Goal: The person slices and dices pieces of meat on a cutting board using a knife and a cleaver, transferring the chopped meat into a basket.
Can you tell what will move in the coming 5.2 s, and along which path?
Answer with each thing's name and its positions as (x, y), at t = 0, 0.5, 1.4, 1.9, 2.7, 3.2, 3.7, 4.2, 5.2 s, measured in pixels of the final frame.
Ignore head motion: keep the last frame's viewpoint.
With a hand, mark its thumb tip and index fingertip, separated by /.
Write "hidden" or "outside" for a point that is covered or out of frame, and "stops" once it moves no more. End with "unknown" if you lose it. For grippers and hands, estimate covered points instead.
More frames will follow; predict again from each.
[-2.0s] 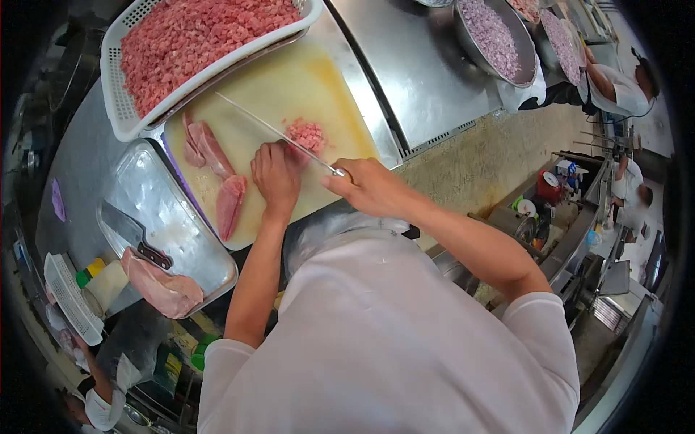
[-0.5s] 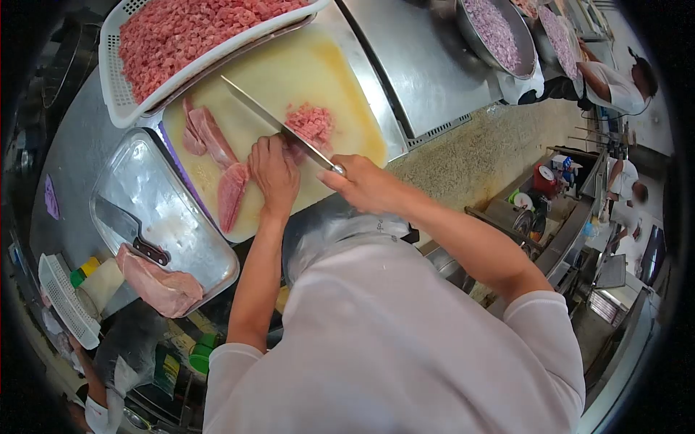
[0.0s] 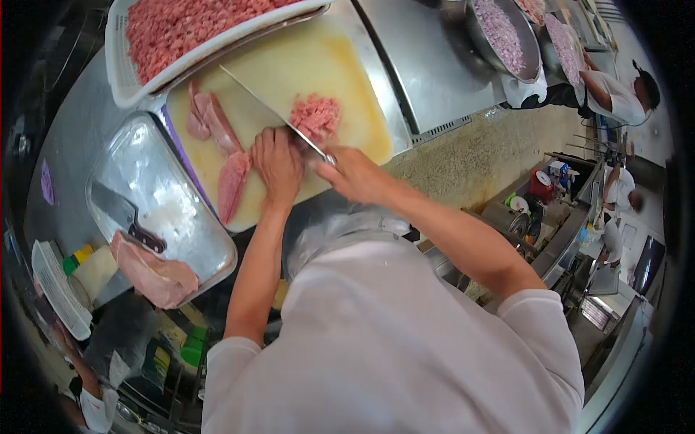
cleaver with wooden handle: (282, 118) (304, 111) (291, 111) (281, 114) (280, 131) (277, 136) (271, 134) (259, 125) (401, 130)
batch of diced meat: (315, 118) (315, 118) (315, 118) (315, 118) (315, 118) (315, 118) (315, 118) (315, 118) (329, 110)
left hand: (288, 141)/(287, 132) (298, 147)/(288, 120) (290, 134)/(288, 124) (285, 138)/(285, 128) (284, 149)/(281, 140) (284, 153)/(284, 145) (280, 160)/(281, 153) (279, 159)/(279, 153) (327, 114)/(312, 85)
right hand: (317, 170)/(322, 161) (342, 159)/(344, 158) (330, 162)/(334, 154) (318, 161)/(325, 152) (319, 181)/(329, 175) (310, 178)/(323, 176) (303, 178)/(313, 178) (288, 168)/(300, 172) (426, 200)/(419, 192)

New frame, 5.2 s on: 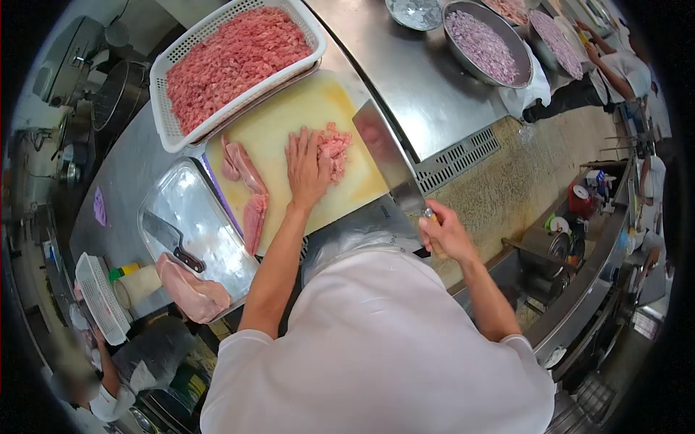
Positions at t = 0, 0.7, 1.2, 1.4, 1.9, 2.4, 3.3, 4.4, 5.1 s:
cleaver with wooden handle: (390, 158) (337, 168) (330, 114) (367, 146) (378, 125) (336, 168) (362, 151) (398, 127) (344, 158)
batch of diced meat: (332, 151) (312, 137) (253, 36) hidden hidden hidden hidden hidden hidden
tapered piece of raw meat: (254, 221) (254, 221) (254, 221) (254, 221) (254, 221) (254, 221) (257, 207) (305, 163) (305, 163)
left hand: (330, 154)/(315, 132) (323, 140)/(307, 123) (254, 32)/(244, 25) (282, 112)/(270, 102) (316, 124)/(292, 106) (306, 132)/(280, 126) (260, 206)/(246, 196) (349, 113)/(350, 109) (234, 112)/(228, 109)
right hand: (419, 219)/(416, 213) (353, 201)/(349, 202) (362, 173)/(357, 175) (395, 201)/(390, 196) (398, 169)/(397, 170) (363, 207)/(358, 200) (392, 201)/(392, 198) (412, 190)/(410, 182) (384, 207)/(379, 187)

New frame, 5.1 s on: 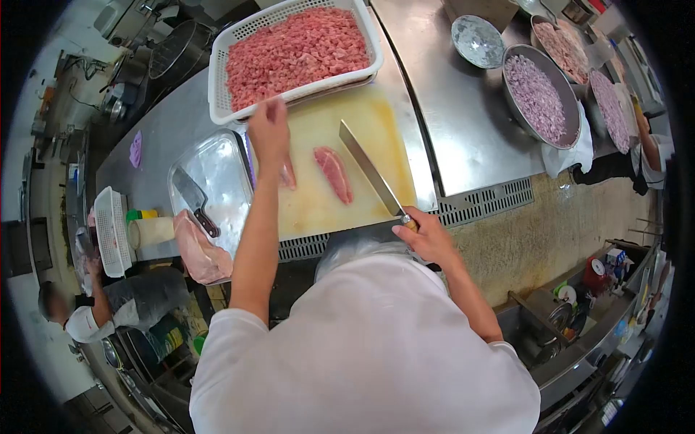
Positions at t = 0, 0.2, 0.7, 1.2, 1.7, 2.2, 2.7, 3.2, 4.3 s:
cleaver with wooden handle: (372, 174) (363, 170) (347, 173) (348, 170) (344, 175) (317, 153) (323, 149) (312, 151) (310, 151)
tapered piece of raw meat: (333, 174) (333, 174) (329, 174) (327, 174) (323, 173) (313, 161) (316, 164) (306, 151) (313, 149)
left hand: (282, 105)/(277, 100) (319, 169)/(310, 165) (334, 168)/(323, 164) (339, 179)/(330, 172) (322, 173)/(323, 157) (324, 172)/(322, 158) (325, 169)/(323, 160) (322, 170)/(322, 162) (319, 172)/(320, 167)
right hand: (396, 230)/(397, 210) (386, 224)/(385, 206) (372, 220)/(376, 202) (371, 212)/(381, 205) (372, 217)/(386, 221) (344, 189)/(360, 190) (348, 184)/(364, 186) (337, 186)/(351, 187) (333, 189)/(348, 190)

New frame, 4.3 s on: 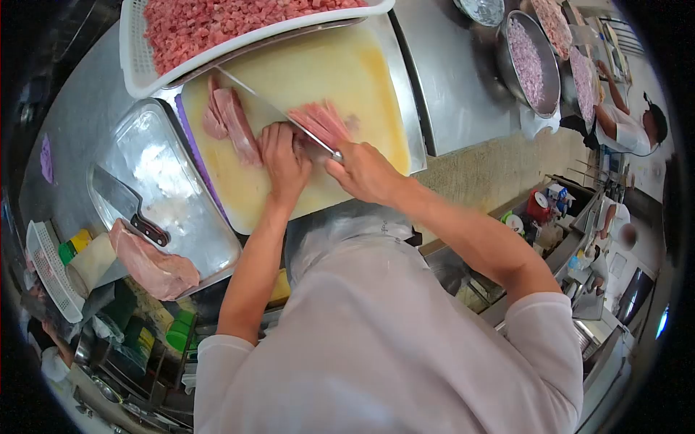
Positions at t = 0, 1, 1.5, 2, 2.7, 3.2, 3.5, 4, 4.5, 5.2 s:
cleaver with wooden handle: (282, 115) (396, 118) (395, 109) (383, 141) (329, 99) (332, 106) (322, 110) (313, 109) (307, 118) (323, 133)
tapered piece of raw meat: (320, 126) (345, 121) (337, 113) (340, 133) (343, 127) (346, 130) (341, 129) stops
left hand: (295, 141)/(298, 135) (360, 123)/(323, 95) (331, 129)/(330, 94) (335, 134)/(333, 121) (336, 127)/(331, 123) (336, 136)/(333, 129) (328, 136)/(326, 127) (327, 137)/(325, 132) (323, 143)/(319, 139) (317, 147)/(317, 142)
right hand: (325, 165)/(339, 162) (414, 178)/(420, 185) (409, 168)/(404, 159) (423, 197)/(420, 186) (364, 149)/(366, 154) (367, 157)/(368, 149) (357, 160)/(362, 159) (348, 159)/(350, 146) (346, 167)/(351, 153) (363, 191)/(365, 174)

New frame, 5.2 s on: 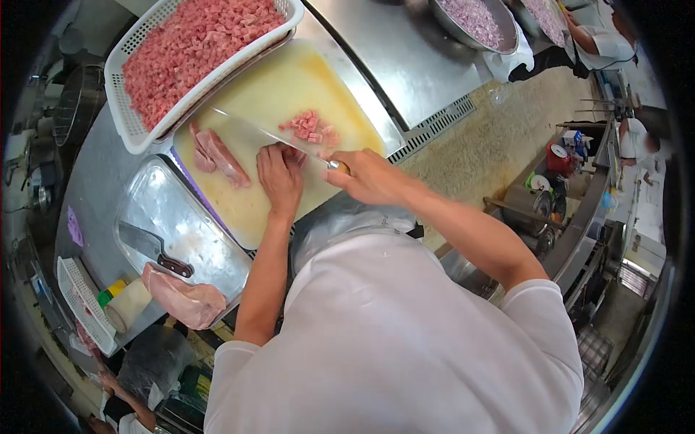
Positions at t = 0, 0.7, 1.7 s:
cleaver with wooden handle: (278, 138) (264, 141) (253, 145)
left hand: (287, 154)/(286, 150) (288, 163)/(285, 158) (278, 169)/(277, 160)
right hand: (325, 176)/(331, 163) (302, 177)/(307, 164) (292, 180)/(303, 172)

